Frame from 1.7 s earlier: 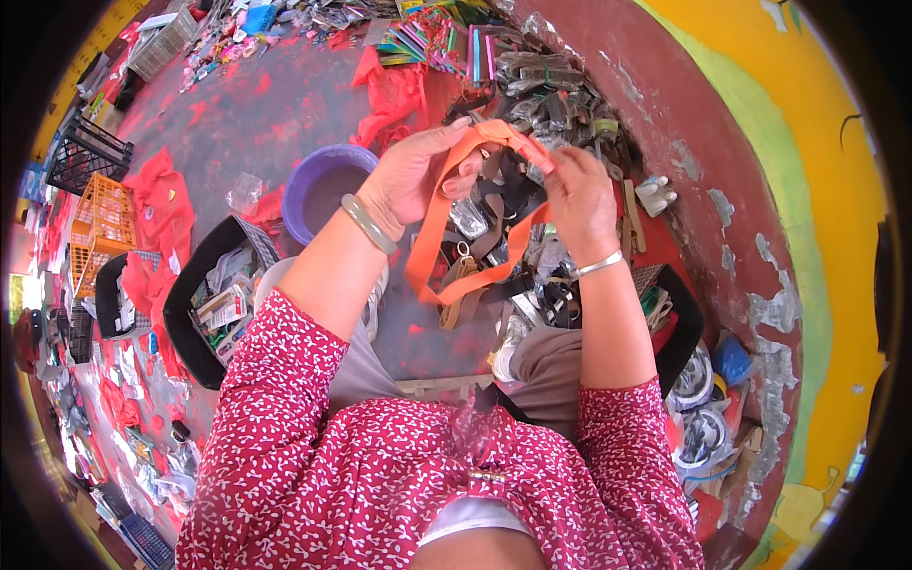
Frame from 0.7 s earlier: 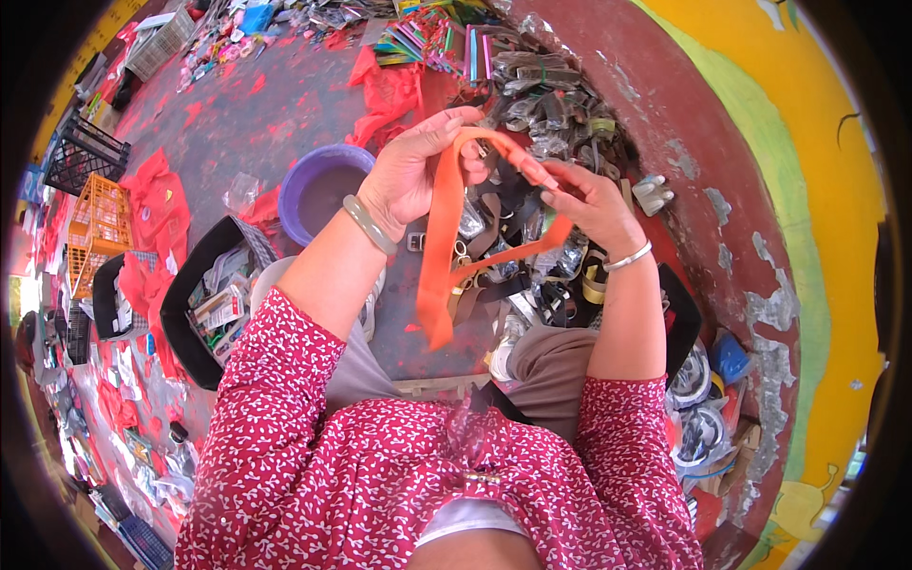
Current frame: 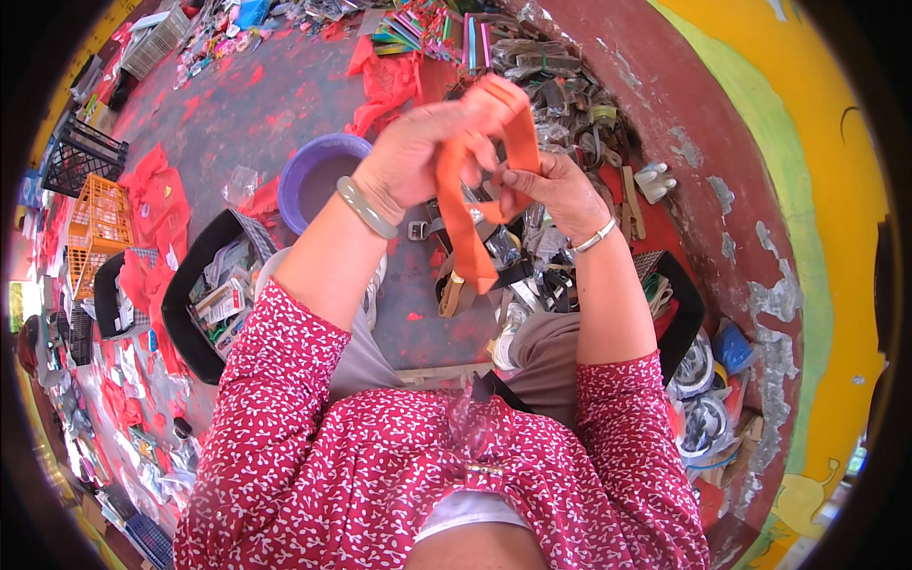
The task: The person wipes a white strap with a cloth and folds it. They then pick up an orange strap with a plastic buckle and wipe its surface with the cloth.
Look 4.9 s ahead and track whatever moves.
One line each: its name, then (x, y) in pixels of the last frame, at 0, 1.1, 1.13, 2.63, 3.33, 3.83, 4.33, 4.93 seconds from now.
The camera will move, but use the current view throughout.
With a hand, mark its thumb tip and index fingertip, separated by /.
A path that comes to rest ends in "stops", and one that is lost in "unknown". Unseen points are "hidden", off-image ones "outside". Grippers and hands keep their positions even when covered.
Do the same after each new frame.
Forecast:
orange strap with plastic buckle: (467, 242) (472, 82) (472, 71) (477, 253) (507, 263) (496, 366) (498, 348) (529, 378)
left hand: (462, 103)/(493, 115) (222, 87)/(242, 53) (224, 81)/(249, 40) (498, 199)/(509, 148) (477, 295)/(499, 230) (458, 398)/(479, 341) (460, 373)/(492, 308) (499, 416)/(515, 349)
right hand: (511, 171)/(500, 173) (678, 168)/(671, 139) (678, 165)/(673, 136) (523, 204)/(533, 155) (519, 285)/(528, 245) (511, 384)/(517, 340) (515, 368)/(517, 313) (533, 404)/(543, 357)

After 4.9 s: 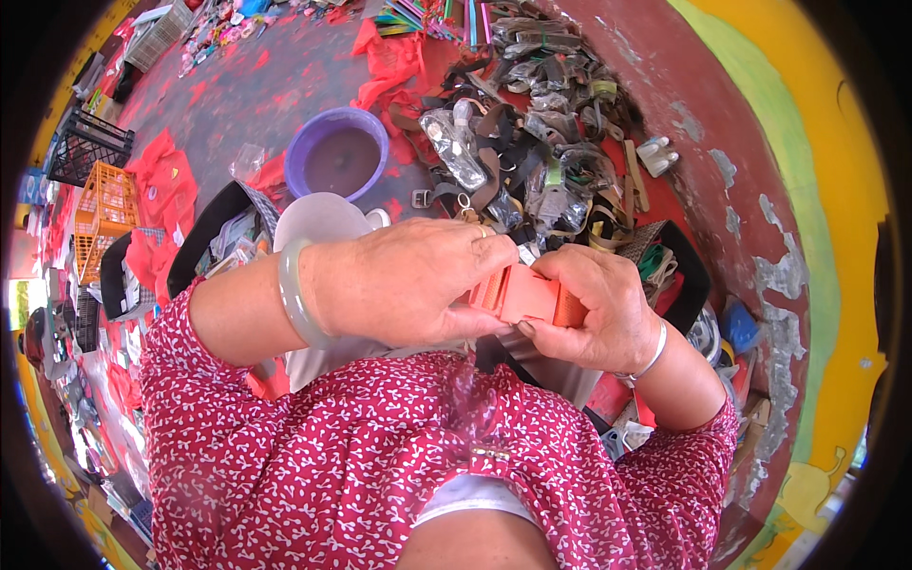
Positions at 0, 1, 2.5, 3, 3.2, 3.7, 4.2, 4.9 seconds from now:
orange strap with plastic buckle: (524, 296) (450, 370) (472, 219) (457, 241) (453, 225) (447, 202) (447, 201) (473, 220)
grey wiping cloth: hidden hidden (569, 201) (569, 109) (511, 76) (492, 91) (510, 97) (462, 131)
left hand: (494, 337)/(510, 267) (389, 210)/(437, 156) (412, 68)/(449, 78) (463, 60)/(495, 42) (479, 28)/(510, 20) (475, 46)/(495, 30) (461, 32)/(502, 38) (474, 45)/(505, 61)
right hand: (530, 325)/(539, 275) (636, 213)/(575, 204) (596, 196)/(600, 205) (636, 87)/(605, 69) (537, 68)/(519, 51) (494, 77)/(484, 63) (544, 68)/(523, 54) (477, 83)/(463, 75)

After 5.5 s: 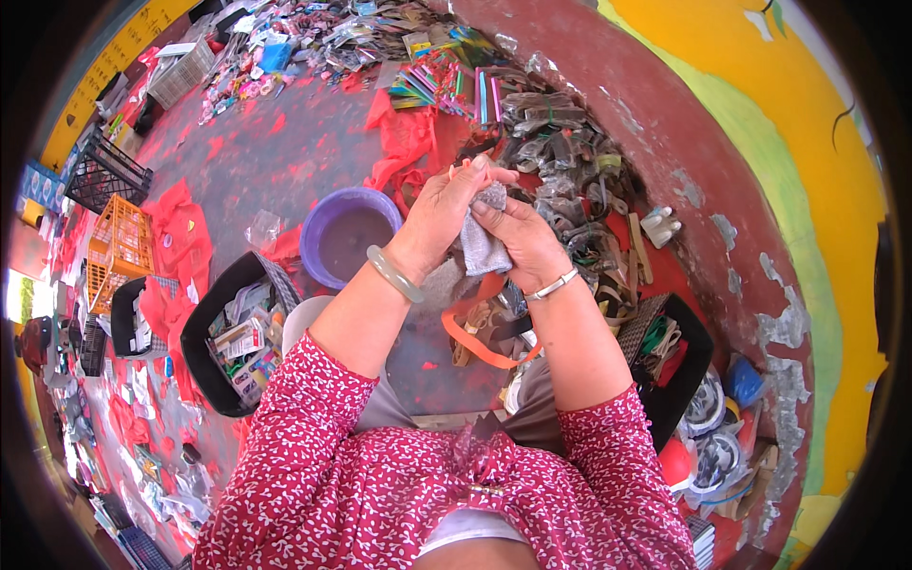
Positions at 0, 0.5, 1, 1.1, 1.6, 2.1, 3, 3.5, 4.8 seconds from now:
orange strap with plastic buckle: (462, 331) (468, 342) (451, 233) (449, 241) (455, 269) (443, 297) (454, 335) (460, 342) (489, 332)
grey wiping cloth: (480, 245) (474, 255) (467, 285) (468, 294) (488, 260) (503, 213) (477, 270) (469, 277) (487, 274)
left hand: (477, 158)/(508, 184) (451, 147)/(489, 173) (393, 123)/(419, 138) (367, 117)/(392, 126) (365, 108)/(392, 123) (445, 134)/(483, 154) (481, 156)/(517, 191) (464, 155)/(490, 186) (475, 171)/(506, 204)
right hand: (480, 203)/(465, 196) (469, 215)/(455, 213) (457, 254)/(450, 263) (458, 263)/(451, 272) (512, 225)/(486, 238) (558, 172)/(496, 160) (490, 203)/(472, 213) (473, 211)/(459, 228) (502, 208)/(486, 215)

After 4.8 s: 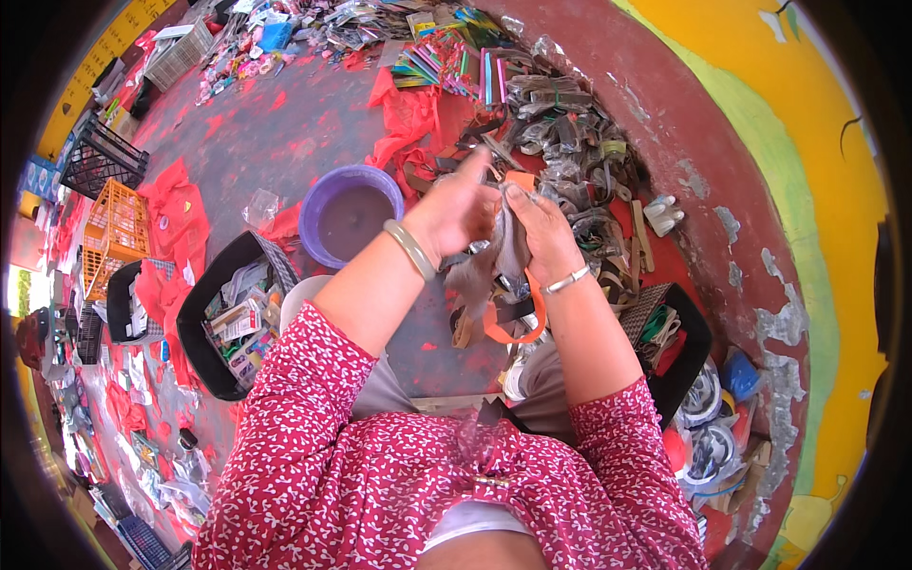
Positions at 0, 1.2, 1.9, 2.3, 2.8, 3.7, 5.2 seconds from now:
orange strap with plastic buckle: (496, 316) (456, 238) (497, 298) (452, 221) (467, 203) (501, 255) (506, 263)
grey wiping cloth: (496, 256) (479, 325) (498, 251) (467, 308) (561, 228) (541, 182) (520, 186)
left hand: (486, 150)/(516, 186) (404, 104)/(424, 109) (505, 151)/(523, 164) (397, 98)/(414, 95) (378, 81)/(438, 72) (500, 154)/(512, 139) (507, 179)/(518, 168)
right hand: (514, 190)/(497, 196) (464, 289)/(460, 303) (502, 195)/(484, 200) (456, 263)/(451, 281) (619, 192)/(589, 195) (574, 165)/(554, 142) (535, 171)/(518, 163)

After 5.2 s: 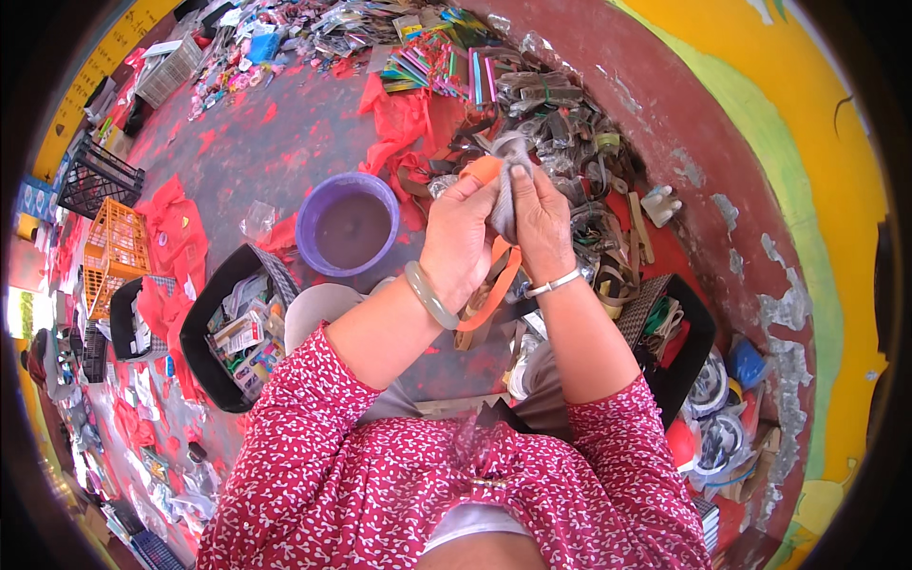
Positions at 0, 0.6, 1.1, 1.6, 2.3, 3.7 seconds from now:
orange strap with plastic buckle: (497, 264) (497, 257) (507, 253) (502, 259) (503, 241) (487, 288)
grey wiping cloth: (507, 185) (508, 189) (541, 183) (525, 183) (544, 200) (495, 167)
left hand: (493, 179)/(504, 167) (491, 175)/(502, 161) (485, 176)/(497, 163) (496, 193)/(505, 176) (478, 160)/(490, 149) (494, 183)/(515, 164)
right hand: (520, 169)/(504, 163) (528, 166)/(513, 153) (549, 162)/(524, 158) (530, 170)/(512, 172) (573, 160)/(554, 151) (506, 168)/(510, 131)

